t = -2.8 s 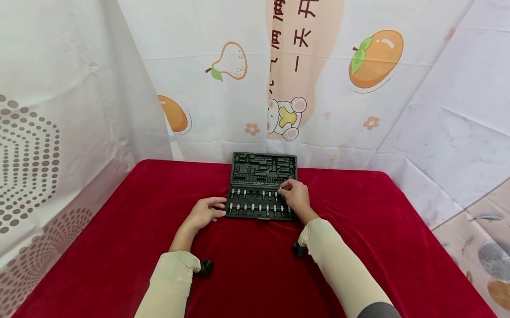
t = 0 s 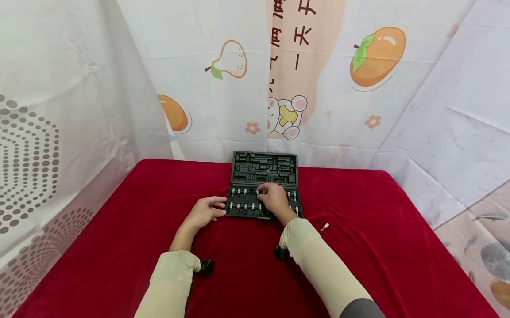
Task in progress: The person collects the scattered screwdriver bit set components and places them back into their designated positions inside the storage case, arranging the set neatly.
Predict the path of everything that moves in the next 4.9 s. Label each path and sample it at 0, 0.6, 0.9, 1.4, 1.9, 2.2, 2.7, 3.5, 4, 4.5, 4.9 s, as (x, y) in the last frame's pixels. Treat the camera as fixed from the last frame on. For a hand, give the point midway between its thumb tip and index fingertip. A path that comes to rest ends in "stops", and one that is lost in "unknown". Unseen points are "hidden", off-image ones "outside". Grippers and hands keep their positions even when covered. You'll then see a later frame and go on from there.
right hand: (255, 194) (255, 194) (255, 195) (254, 194) (254, 195) (255, 195) (267, 196) (285, 199) (296, 204) (306, 211) (311, 216)

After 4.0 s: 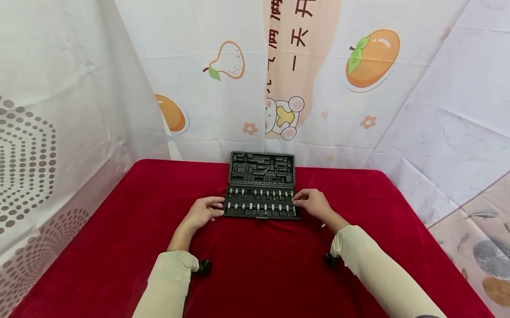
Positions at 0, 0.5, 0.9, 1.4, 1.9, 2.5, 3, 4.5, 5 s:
small silver screwdriver bit socket: (323, 225) (323, 225) (323, 225) hidden hidden (324, 222) (322, 222) (303, 207) (294, 204)
right hand: (293, 204) (303, 211) (308, 216) (315, 223) (321, 226) (322, 228) (320, 227) (302, 211) (293, 207)

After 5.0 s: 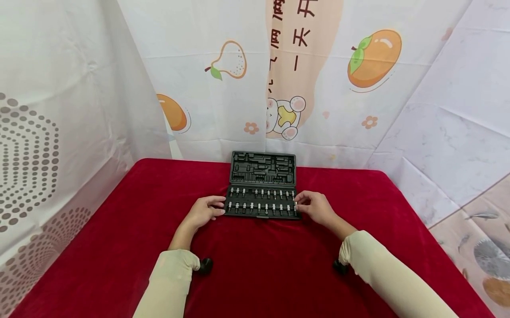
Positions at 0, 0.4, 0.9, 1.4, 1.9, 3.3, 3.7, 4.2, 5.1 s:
small silver screwdriver bit socket: (296, 204) (286, 200) (278, 196) (269, 193) (262, 191) (250, 191) stops
right hand: (294, 207) (285, 202) (277, 198) (267, 193) (260, 190) (249, 191) (249, 194) (248, 194) (262, 187)

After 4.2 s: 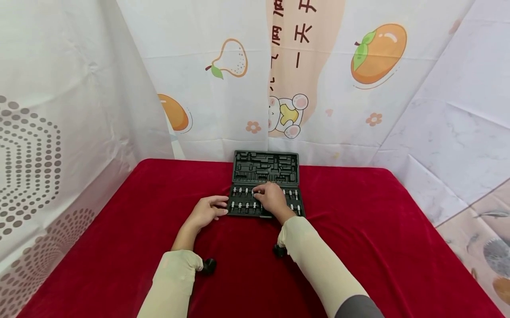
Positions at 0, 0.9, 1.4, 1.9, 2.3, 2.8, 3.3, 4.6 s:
left hand: (224, 206) (224, 206) (224, 206) (224, 203) (224, 187) (235, 176) (231, 167) (230, 169)
right hand: (250, 194) (265, 187) (285, 187) (298, 183) (296, 180) (294, 176) (295, 169) (304, 172)

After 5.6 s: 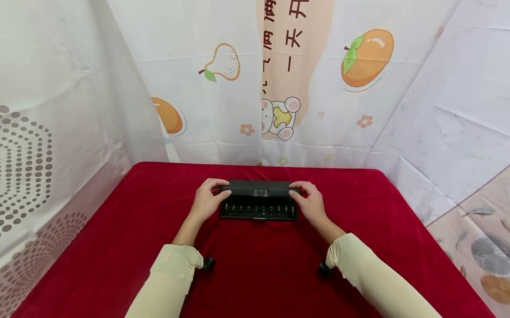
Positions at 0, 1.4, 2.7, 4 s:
left hand: (226, 189) (242, 208) (258, 214) unknown
right hand: (288, 190) (272, 213) (258, 214) unknown

